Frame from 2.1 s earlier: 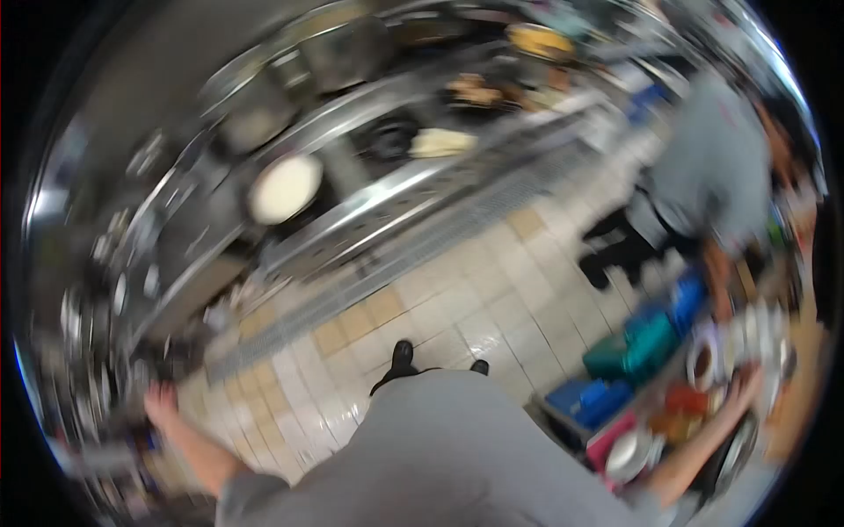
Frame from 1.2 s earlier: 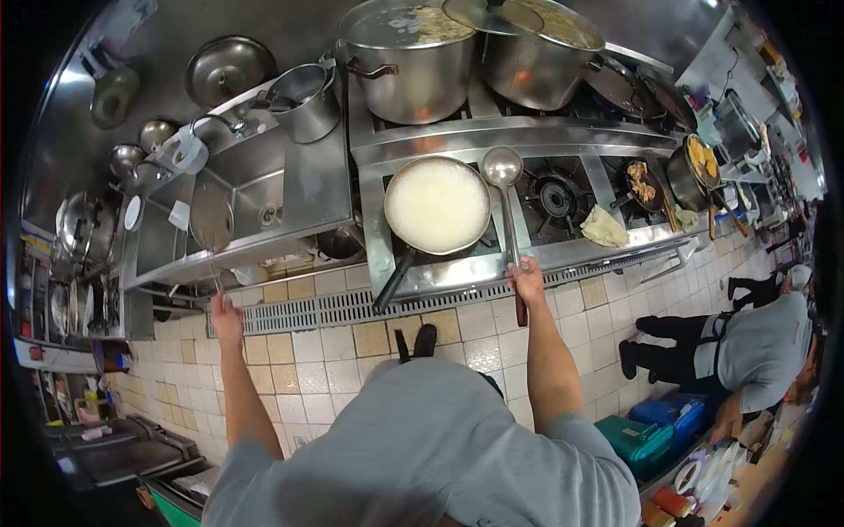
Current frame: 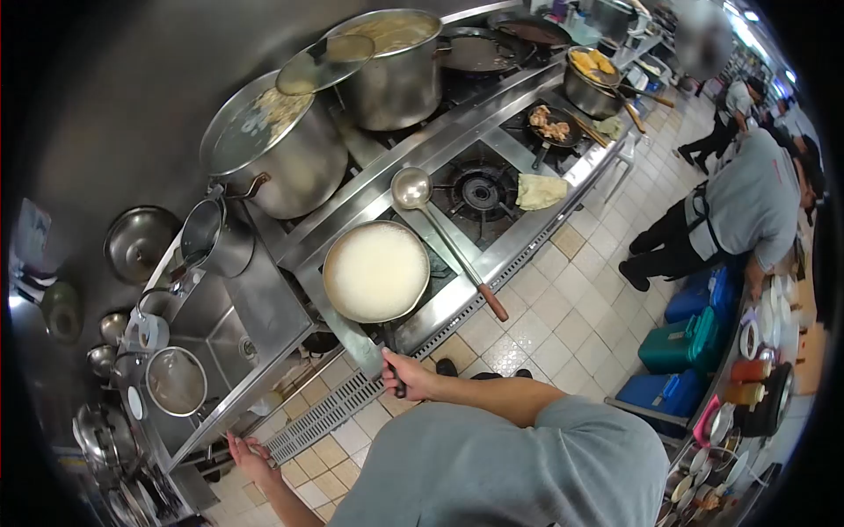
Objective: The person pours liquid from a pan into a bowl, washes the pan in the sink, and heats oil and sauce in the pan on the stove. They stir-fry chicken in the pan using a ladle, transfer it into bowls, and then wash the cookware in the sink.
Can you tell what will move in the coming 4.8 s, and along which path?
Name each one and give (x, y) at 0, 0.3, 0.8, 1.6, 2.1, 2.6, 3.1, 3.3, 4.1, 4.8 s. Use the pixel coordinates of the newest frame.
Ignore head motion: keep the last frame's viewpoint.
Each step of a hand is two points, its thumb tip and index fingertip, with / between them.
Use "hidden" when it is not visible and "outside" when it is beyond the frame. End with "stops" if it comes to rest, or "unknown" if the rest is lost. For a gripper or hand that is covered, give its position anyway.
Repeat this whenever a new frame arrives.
frying pan with black handle: (376, 271) (377, 274) (447, 256) (707, 358) (747, 374) (770, 345) (791, 328) (796, 326) (790, 322) (781, 322)
round mesh strainer: (175, 381) (119, 369) (220, 228) (688, 292) (744, 324) (776, 306) (781, 301) (782, 299) (787, 292) (785, 302)
left hand: (235, 437)/(229, 428) (199, 432)/(187, 421) (254, 372)/(248, 349) (637, 331)/(636, 322) (713, 328)/(711, 326) (747, 298)/(745, 301) (767, 296)/(766, 300) (770, 300)/(769, 301) (770, 283)/(768, 289) (769, 280)/(767, 287)
right hand: (383, 347)/(386, 361) (407, 356)/(421, 359) (515, 383)/(530, 386) (692, 440)/(691, 447) (736, 424)/(733, 434) (773, 364)/(772, 372) (795, 344)/(793, 352) (798, 341)/(796, 350) (793, 315)/(792, 320) (787, 297)/(787, 301)

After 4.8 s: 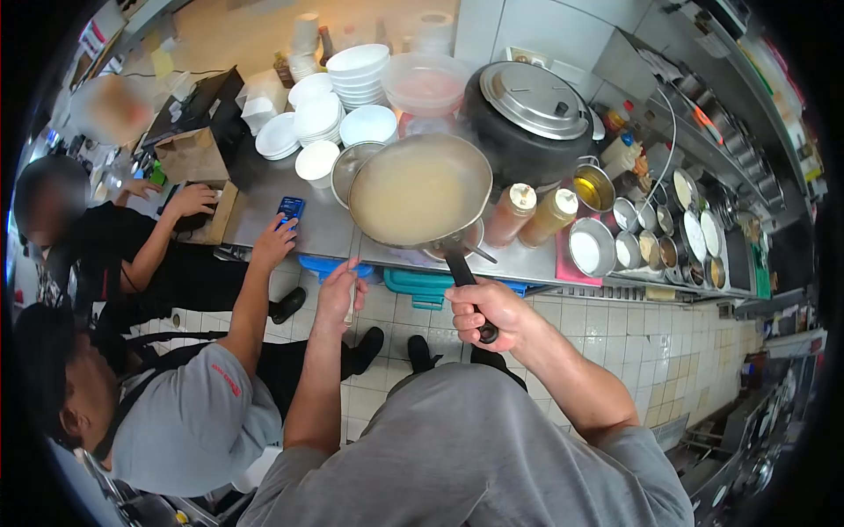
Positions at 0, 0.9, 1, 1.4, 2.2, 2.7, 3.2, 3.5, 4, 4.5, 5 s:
frying pan with black handle: (421, 190) (408, 174) (407, 172) (402, 169) (416, 156) (417, 146) (418, 143) (419, 138) (418, 132) (418, 144) (543, 232)
round mesh strainer: (356, 175) (355, 175) (357, 176) (354, 175) (362, 171) (362, 164) (366, 166) (367, 166) (368, 166) (371, 184) (526, 393)
left hand: (352, 269)/(359, 257) (344, 263)/(354, 251) (345, 262)/(355, 250) (345, 260)/(355, 249) (343, 258)/(354, 246) (338, 254)/(350, 242) (343, 252)/(355, 240) (344, 252)/(355, 240) (345, 250)/(356, 239) (350, 253)/(359, 241) (426, 340)/(425, 320)
right hand: (449, 287)/(469, 293) (419, 258)/(432, 263) (416, 255)/(429, 260) (411, 246)/(422, 254) (397, 238)/(404, 244) (393, 234)/(397, 241) (396, 232)/(400, 240) (400, 230)/(402, 236) (403, 231)/(405, 238) (424, 227)/(434, 235) (602, 313)/(613, 317)

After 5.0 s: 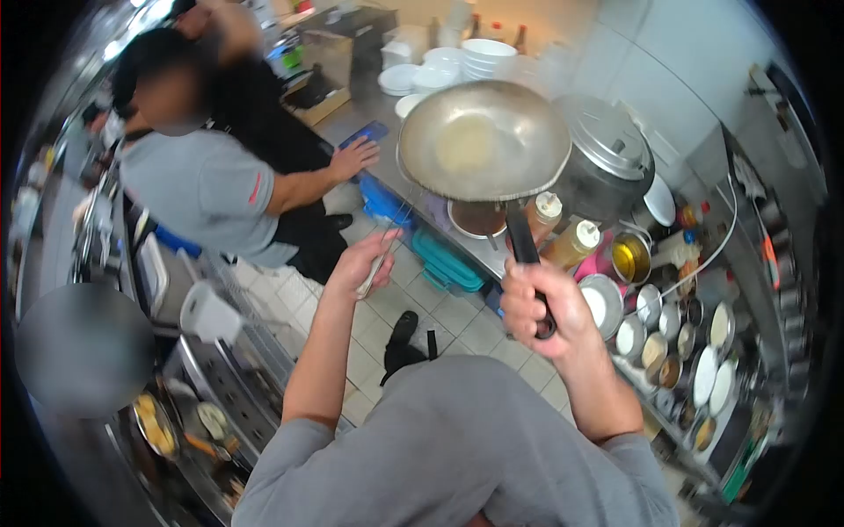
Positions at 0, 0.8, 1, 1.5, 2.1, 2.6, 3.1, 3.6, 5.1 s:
frying pan with black handle: (484, 141) outside outside hidden hidden outside outside outside outside
round mesh strainer: (433, 354) outside outside hidden hidden hidden hidden hidden hidden
left hand: (386, 241)/(399, 233) outside outside unknown
right hand: (520, 265)/(532, 283) outside outside outside outside outside outside outside outside

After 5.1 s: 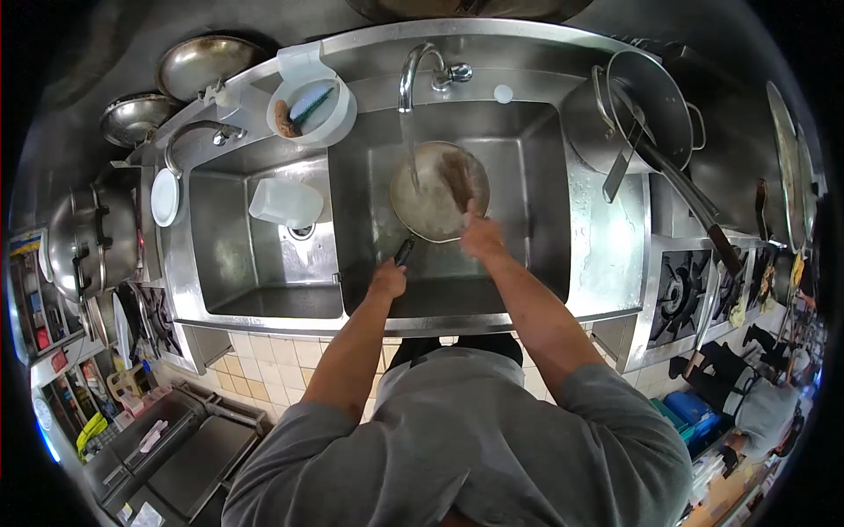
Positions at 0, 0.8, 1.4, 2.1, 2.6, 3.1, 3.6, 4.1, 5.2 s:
frying pan with black handle: (439, 191) (469, 167) (458, 193) (486, 245) (695, 362) (699, 336) (706, 315) (698, 311) (698, 311)
orange gas lighter: hidden hidden hidden hidden outside outside outside hidden (693, 356)
brown scrubbing brush: (460, 184) (497, 245) (525, 266) (525, 266) hidden hidden hidden hidden hidden
left hand: (402, 264)/(392, 261) (435, 131)/(445, 145) (426, 252)/(428, 253) (388, 344)/(390, 324) (630, 426)/(623, 427) (678, 397)/(675, 398) (678, 374)/(675, 382) (673, 393)/(670, 387) (669, 345)/(668, 338)
right hand: (464, 235)/(468, 202) (493, 244)/(494, 242) (454, 61)/(452, 59) (584, 418)/(585, 417) (500, 477)/(496, 477) (604, 513)/(604, 507) outside outside (691, 365)/(691, 351)

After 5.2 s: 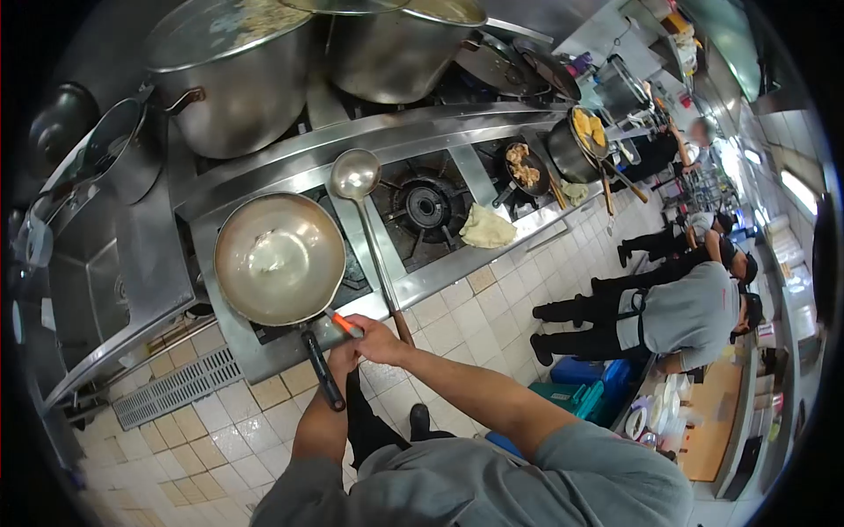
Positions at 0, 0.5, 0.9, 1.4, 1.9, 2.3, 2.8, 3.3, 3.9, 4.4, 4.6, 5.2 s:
steel ladle with wooden handle: (374, 250) (374, 250) (374, 250) (374, 250) (374, 250) (374, 250) (385, 258) (397, 266) (377, 428) (117, 459) (98, 450) (50, 340)
orange gas lighter: (343, 323) (346, 322) (413, 339) (488, 351) (484, 366) (470, 346) (550, 365) outside outside stops
left hand: (359, 329)/(357, 321) (372, 365)/(376, 364) (432, 345)/(443, 340) (505, 320)/(508, 326) (502, 334)/(506, 339) (490, 323)/(485, 323) (424, 334)/(411, 328) (445, 329)/(442, 338) (433, 512)/(424, 515) outside (143, 515)/(146, 520) unknown
right hand: (355, 337)/(343, 318) (358, 335)/(348, 320) (449, 355)/(433, 343) (550, 220)/(550, 217) (549, 220)/(546, 217) (518, 272)/(510, 273) (543, 384)/(548, 375) outside outside outside (251, 520)/(249, 506) (55, 239)/(63, 236)

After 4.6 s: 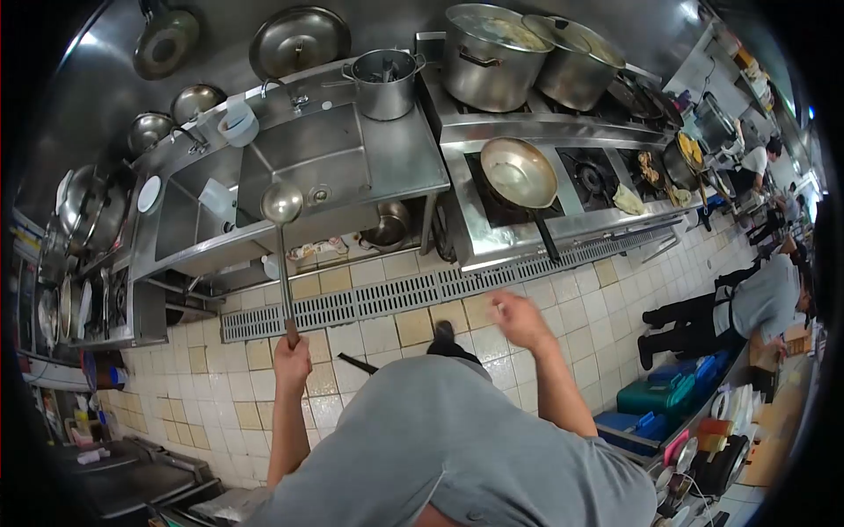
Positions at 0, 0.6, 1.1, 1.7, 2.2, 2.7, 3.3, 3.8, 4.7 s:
steel ladle with wooden handle: (283, 263) (268, 162) (267, 168) (285, 152) (280, 125) (318, 106) (339, 209) (325, 439) (481, 491)
chrome faucet handle: (299, 100) (299, 100) (306, 104) (283, 91) (283, 91) (283, 91) (303, 103) hidden hidden
left hand: (305, 334)/(304, 342) (253, 181)/(250, 176) (259, 150)/(253, 150) (275, 135)/(273, 139) (263, 122)/(264, 123) (289, 123)/(291, 128) (324, 107)/(314, 97) (347, 125)/(342, 121) (605, 365)/(608, 366)
right hand: (494, 308)/(495, 297) (310, 108)/(311, 113) (307, 105)/(305, 103) (259, 106)/(260, 108) (311, 96)/(310, 95) (286, 109)/(279, 126) (340, 275)/(350, 274) (329, 445)/(328, 441) (439, 493)/(431, 495)

